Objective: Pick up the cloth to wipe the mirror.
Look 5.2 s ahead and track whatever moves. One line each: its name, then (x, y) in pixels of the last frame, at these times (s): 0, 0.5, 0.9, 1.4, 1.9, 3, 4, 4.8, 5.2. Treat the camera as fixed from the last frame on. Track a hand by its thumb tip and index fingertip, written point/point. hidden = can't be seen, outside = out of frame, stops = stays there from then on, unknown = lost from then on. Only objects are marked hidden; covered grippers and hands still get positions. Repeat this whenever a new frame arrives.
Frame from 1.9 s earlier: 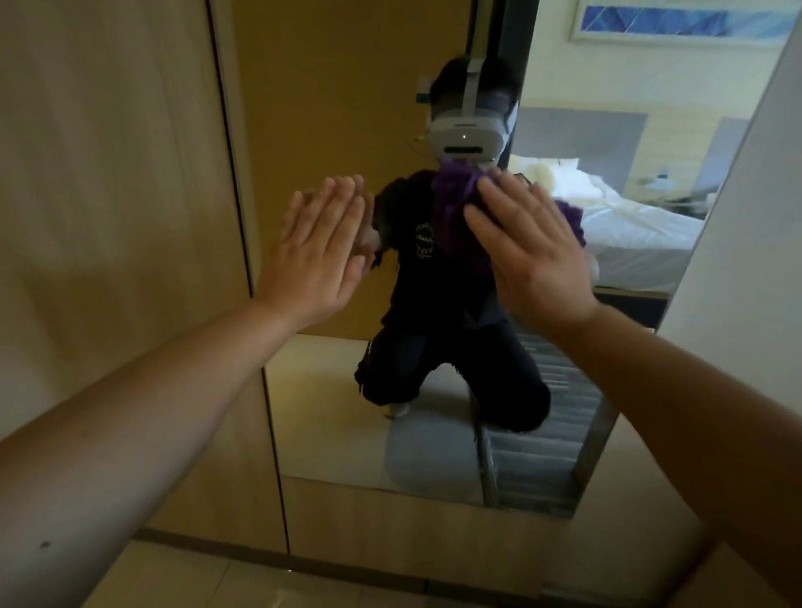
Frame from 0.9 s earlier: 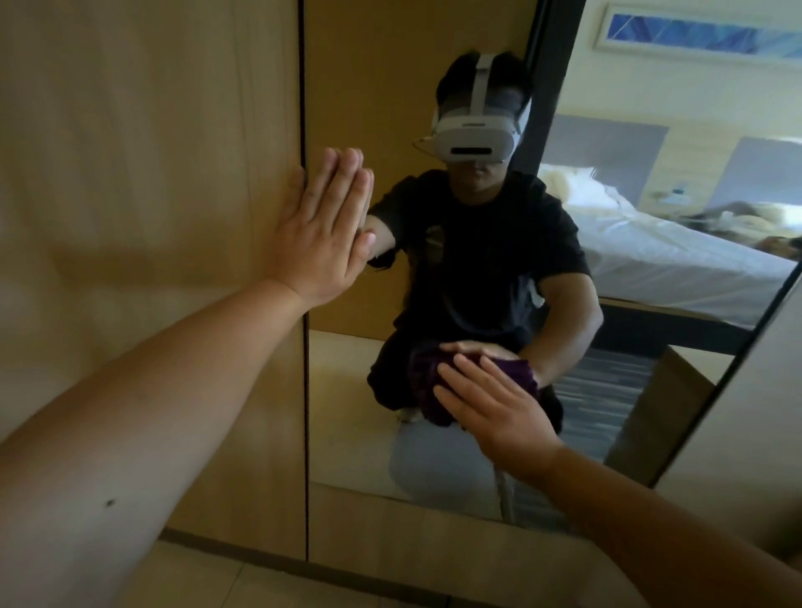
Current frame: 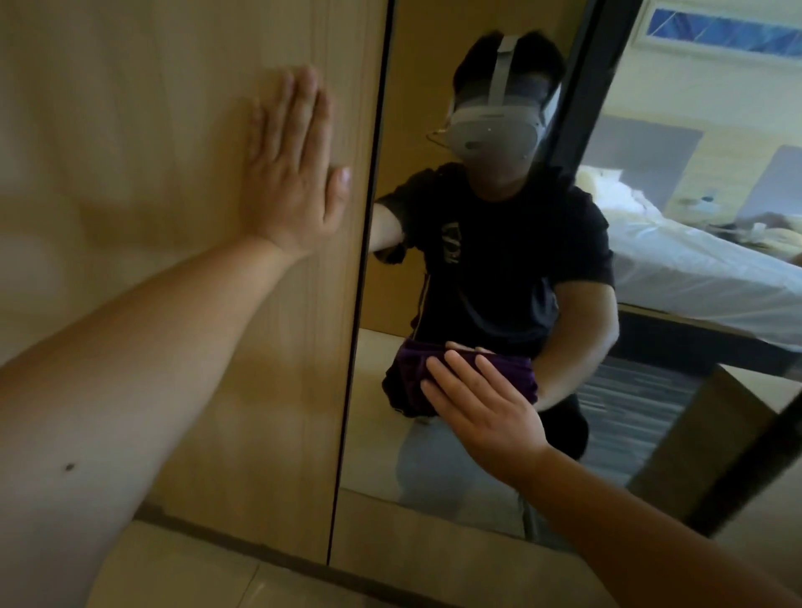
purple cloth: (464, 382) (457, 213) (419, 287) (384, 422) (607, 441) (639, 516) (574, 526) (501, 479) (471, 502)
left hand: (347, 157)/(319, 85) (344, 161)/(319, 92) (340, 168)/(318, 98) (342, 168)/(320, 102) (521, 303)/(513, 236) (545, 398)/(562, 350) (537, 396)/(557, 354) (463, 340)/(480, 290) (440, 336)/(468, 296)
right hand: (459, 398)/(430, 372) (440, 239)/(421, 196) (409, 319)/(378, 277) (391, 453)/(352, 415) (596, 452)/(579, 421) (625, 533)/(608, 504) (580, 549)/(545, 518) (508, 495)/(475, 470) (501, 533)/(449, 508)

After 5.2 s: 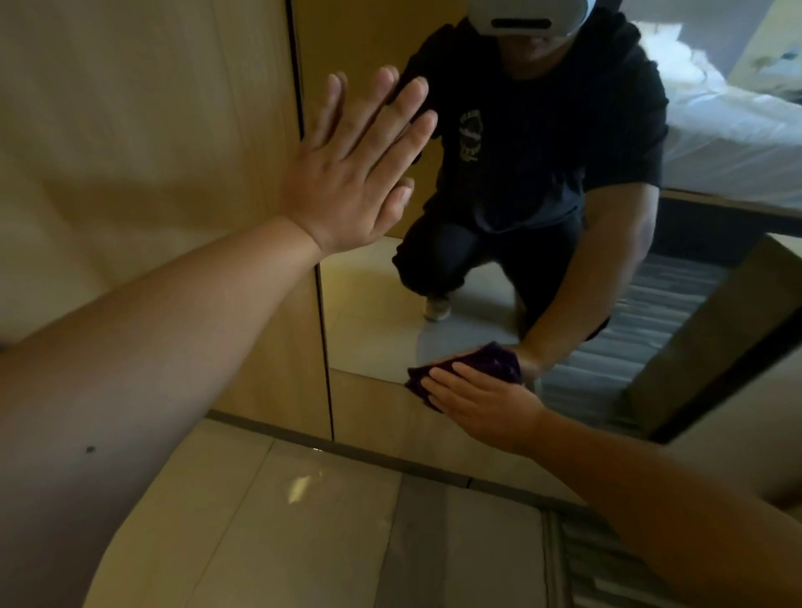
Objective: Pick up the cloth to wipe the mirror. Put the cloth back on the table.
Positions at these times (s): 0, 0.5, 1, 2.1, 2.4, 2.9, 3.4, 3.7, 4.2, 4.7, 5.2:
purple cloth: (464, 379) (419, 340) (377, 348) (464, 349) (485, 355) (648, 439) (678, 469) (657, 488) hidden hidden hidden
left hand: (412, 179)/(437, 106) (406, 164)/(426, 98) (380, 126)/(388, 48) (427, 159)/(415, 73) (445, 201)/(448, 126) (444, 202)/(447, 122) (459, 204)/(441, 128) (469, 252)/(477, 181) unknown
right hand: (495, 406)/(440, 384) (446, 370)/(394, 344) (413, 373)/(355, 359) (493, 377)/(442, 352) (524, 386)/(460, 369) (661, 463)/(636, 447) (731, 548)/(663, 489) (654, 476)/(623, 438) unknown

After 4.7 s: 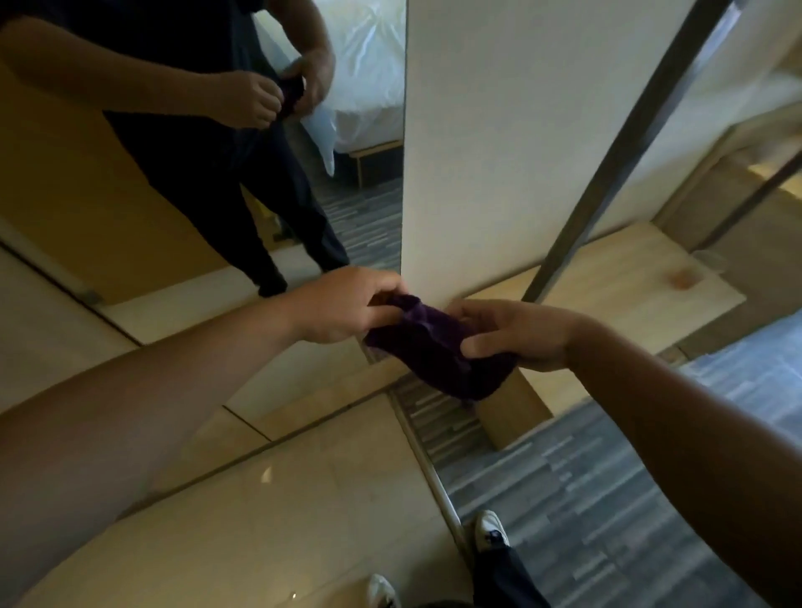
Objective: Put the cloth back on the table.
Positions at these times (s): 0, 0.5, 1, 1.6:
purple cloth: (439, 347) (539, 332) (657, 325) (588, 327)
left hand: (413, 314)/(416, 309) (496, 308)/(519, 302) (634, 316)/(631, 314) (557, 339)/(561, 324)
right hand: (457, 353)/(436, 338) (582, 338)/(560, 329) (691, 312)/(670, 296) (610, 335)/(608, 326)

